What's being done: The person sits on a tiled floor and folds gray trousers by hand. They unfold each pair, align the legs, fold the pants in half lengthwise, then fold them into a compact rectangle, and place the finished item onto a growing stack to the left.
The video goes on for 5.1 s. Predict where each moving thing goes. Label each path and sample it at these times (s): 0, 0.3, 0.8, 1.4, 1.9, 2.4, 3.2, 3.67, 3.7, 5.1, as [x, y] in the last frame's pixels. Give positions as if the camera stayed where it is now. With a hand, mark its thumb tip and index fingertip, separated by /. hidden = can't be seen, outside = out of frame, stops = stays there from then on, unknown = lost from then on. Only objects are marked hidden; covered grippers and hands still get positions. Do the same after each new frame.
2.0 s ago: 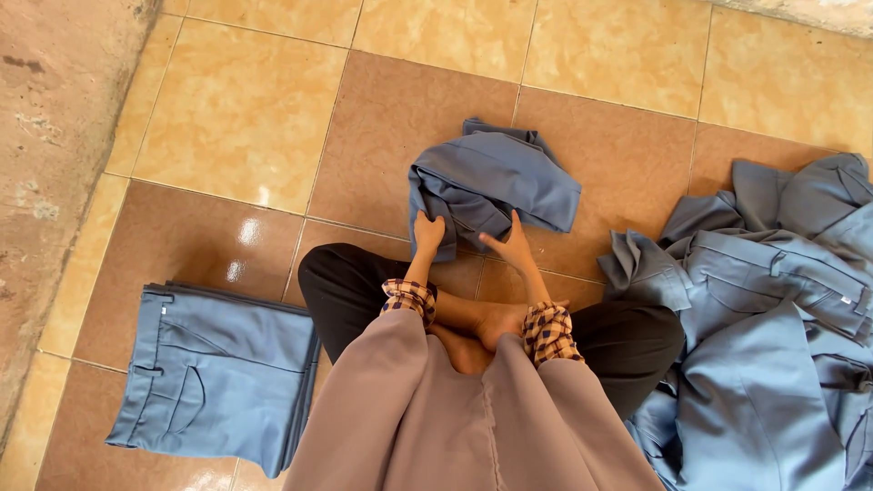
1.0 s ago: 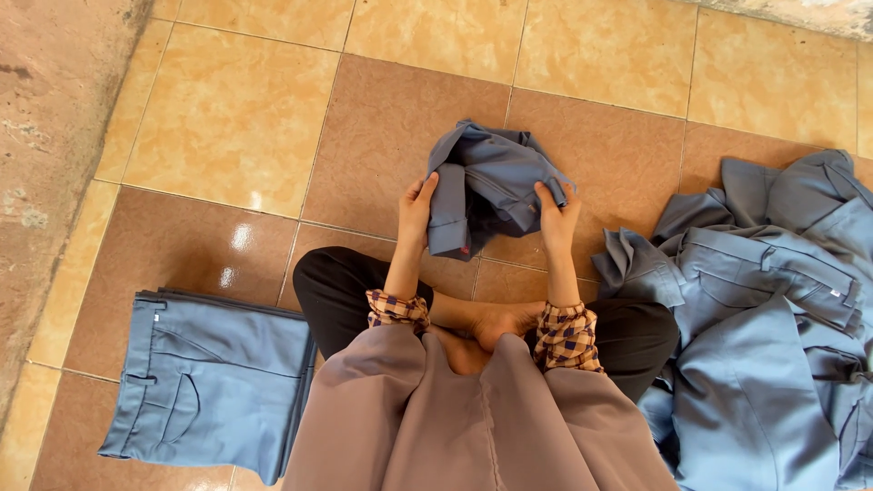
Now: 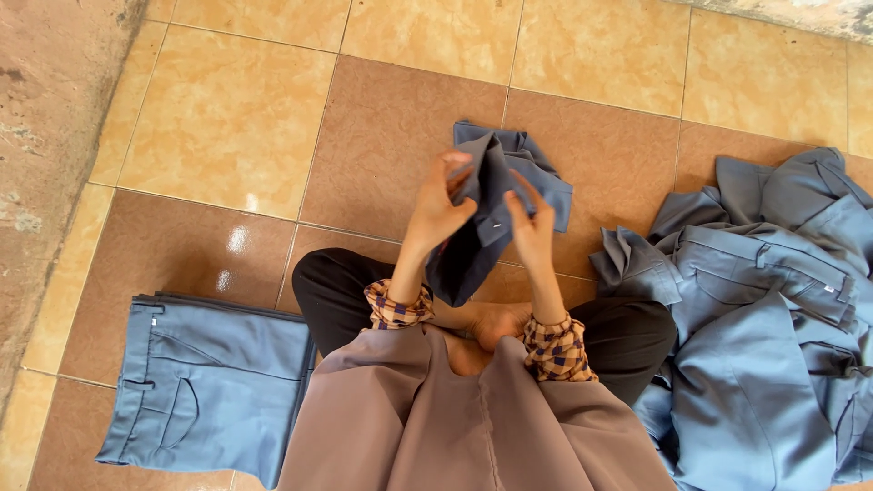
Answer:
gray-blue trousers: [494, 198] [497, 183] [492, 183] [491, 181] [478, 186] [439, 186] [486, 109] [483, 174] [484, 174] [392, 166]
left hand: [471, 203]/[468, 155] [483, 217]/[486, 151] [473, 215]/[483, 191] [450, 197]/[478, 165] [468, 168]/[467, 173] [372, 111]/[389, 115] [272, 129]/[286, 128] [419, 203]/[404, 181] [437, 210]/[419, 183] [426, 221]/[384, 192]
right hand: [505, 195]/[505, 179] [484, 231]/[506, 175] [490, 211]/[493, 198] [482, 208]/[484, 204] [506, 215]/[510, 202] [574, 218]/[578, 219] [637, 212]/[642, 196] [550, 255]/[550, 250] [549, 255]/[549, 249] [558, 234]/[581, 220]

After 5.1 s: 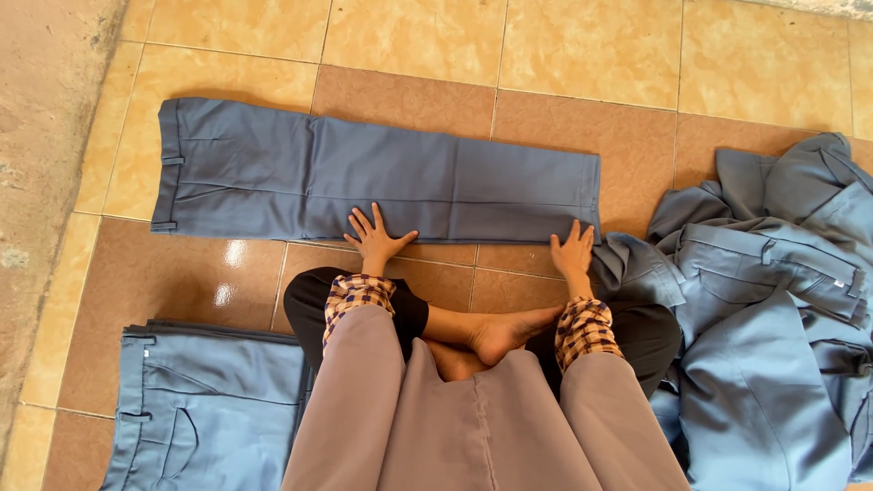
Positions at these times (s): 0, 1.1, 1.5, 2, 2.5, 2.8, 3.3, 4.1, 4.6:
gray-blue trousers: [379, 177] [370, 189] [376, 189] [377, 189] [378, 193] [377, 188] [374, 191] [404, 199] [411, 195]
left hand: [417, 232]/[373, 204] [401, 240]/[355, 215] [398, 234]/[355, 212] [399, 237]/[356, 209] [459, 247]/[456, 204] [428, 240]/[402, 193] [388, 234]/[348, 192] [417, 239]/[378, 198] [437, 230]/[414, 201]
right hand: [553, 237]/[576, 221] [564, 254]/[575, 253] [587, 248]/[599, 248] [576, 247]/[599, 230] [460, 237]/[458, 213] [494, 242]/[514, 213] [551, 246]/[582, 218] [614, 244]/[629, 240] [577, 225]/[595, 219]

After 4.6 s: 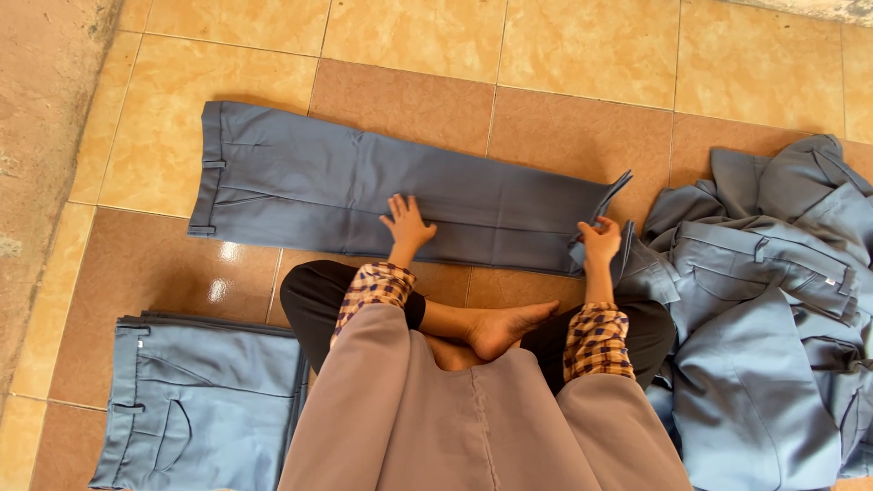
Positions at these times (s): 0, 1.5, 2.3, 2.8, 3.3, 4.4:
gray-blue trousers: [412, 191] [355, 190] [351, 187] [398, 191] [477, 207] [466, 202]
left hand: [437, 227]/[415, 197] [383, 208]/[376, 201] [365, 206]/[351, 194] [388, 209]/[357, 192] [388, 210]/[362, 192] [475, 214]/[472, 210]
right hand: [578, 223]/[595, 217] [504, 242]/[514, 239] [493, 238]/[500, 236] [544, 230]/[552, 230] [630, 252]/[639, 251] [582, 239]/[593, 238]

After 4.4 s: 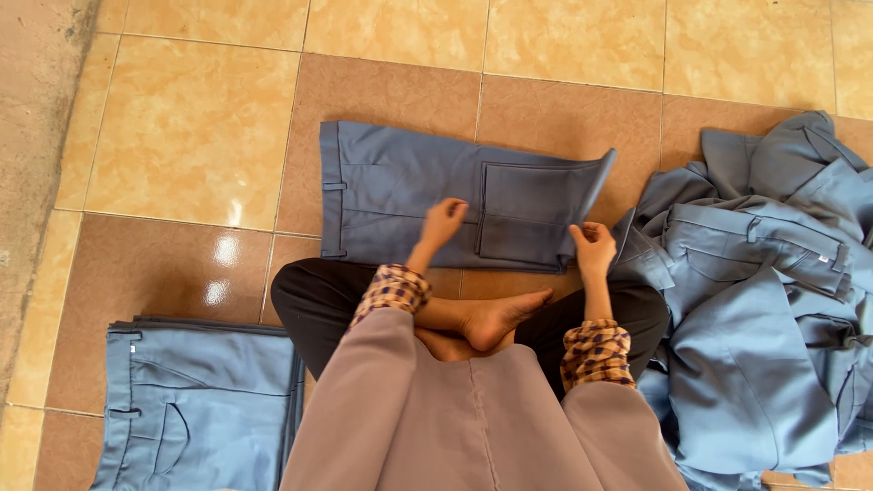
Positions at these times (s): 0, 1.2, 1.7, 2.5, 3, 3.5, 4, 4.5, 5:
gray-blue trousers: [457, 194] [429, 195] [418, 194] [399, 195] [459, 199] [474, 201] [474, 203] [474, 202] [448, 177]
left hand: [466, 205]/[463, 202] [447, 209]/[442, 201] [382, 199]/[379, 194] [336, 204]/[318, 200] [394, 206]/[382, 198] [460, 214]/[456, 181] [431, 213]/[410, 185] [412, 209]/[385, 186] [439, 173]/[467, 181]
right hand: [574, 226]/[585, 225] [522, 237]/[532, 234] [493, 231]/[503, 227] [460, 230]/[474, 225] [521, 233]/[533, 229] [470, 215]/[473, 190] [497, 220]/[521, 198] [523, 223]/[553, 213] [497, 222]/[498, 213]

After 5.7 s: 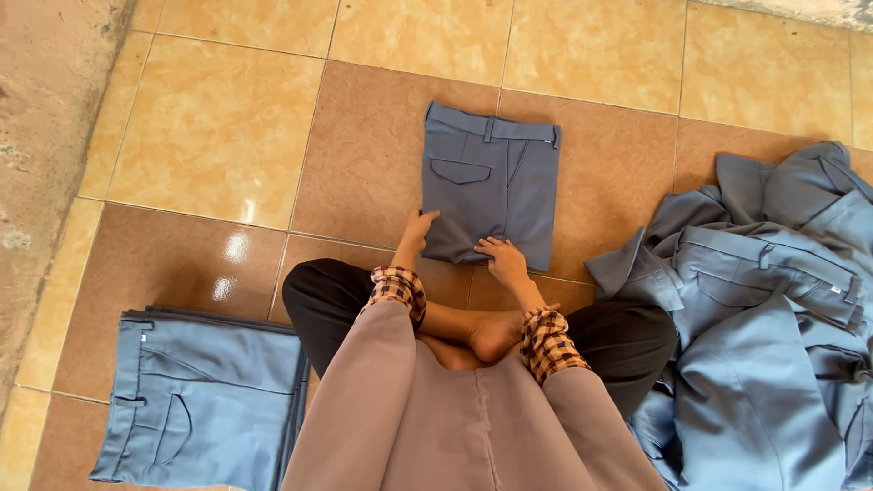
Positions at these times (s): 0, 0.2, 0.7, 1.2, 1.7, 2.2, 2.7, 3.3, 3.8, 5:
gray-blue trousers: [490, 188] [483, 200] [481, 201] [482, 200] [485, 204] [486, 206] [488, 210] [408, 177] [190, 288] [203, 408]
left hand: [440, 205]/[423, 206] [435, 233]/[412, 210] [471, 232]/[468, 199] [461, 229]/[442, 201] [418, 217]/[398, 196] [444, 213]/[426, 206] [443, 197]/[438, 195] [344, 194]/[345, 186] [150, 364]/[151, 353] [219, 458]/outside
right hand: [494, 260]/[475, 251] [488, 273]/[473, 265] [458, 221]/[469, 203] [477, 230]/[494, 207] [521, 235]/[550, 217] [521, 222]/[539, 225] [531, 210]/[534, 211] [457, 175]/[470, 167] [242, 252]/[247, 228] [251, 352]/[223, 327]

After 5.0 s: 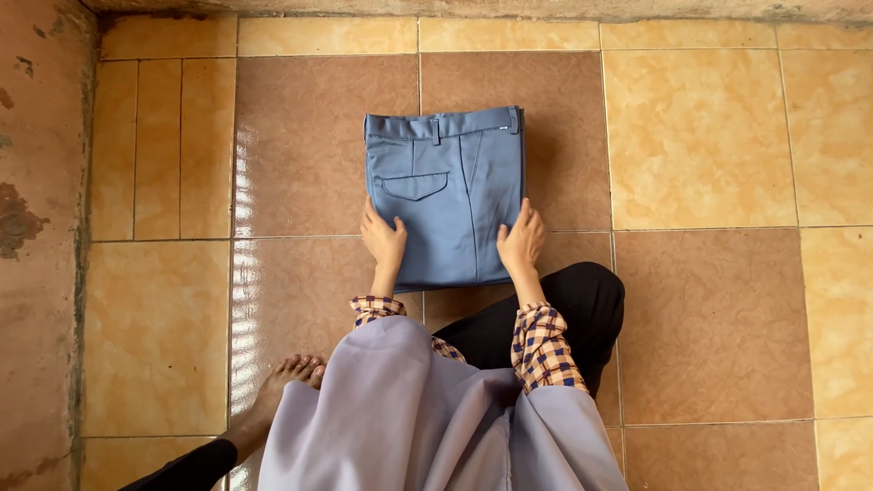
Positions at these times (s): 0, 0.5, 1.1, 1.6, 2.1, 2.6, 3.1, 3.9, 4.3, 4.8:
left hand: [398, 219]/[369, 197] [441, 218]/[416, 193] [492, 213]/[472, 183] [675, 304]/[686, 265] [707, 453]/[733, 425] outside outside outside outside outside
right hand: [503, 228]/[526, 200] [465, 223]/[480, 194] [505, 225]/[523, 196] [653, 314]/[690, 302] [701, 461]/[740, 473] outside outside outside outside outside

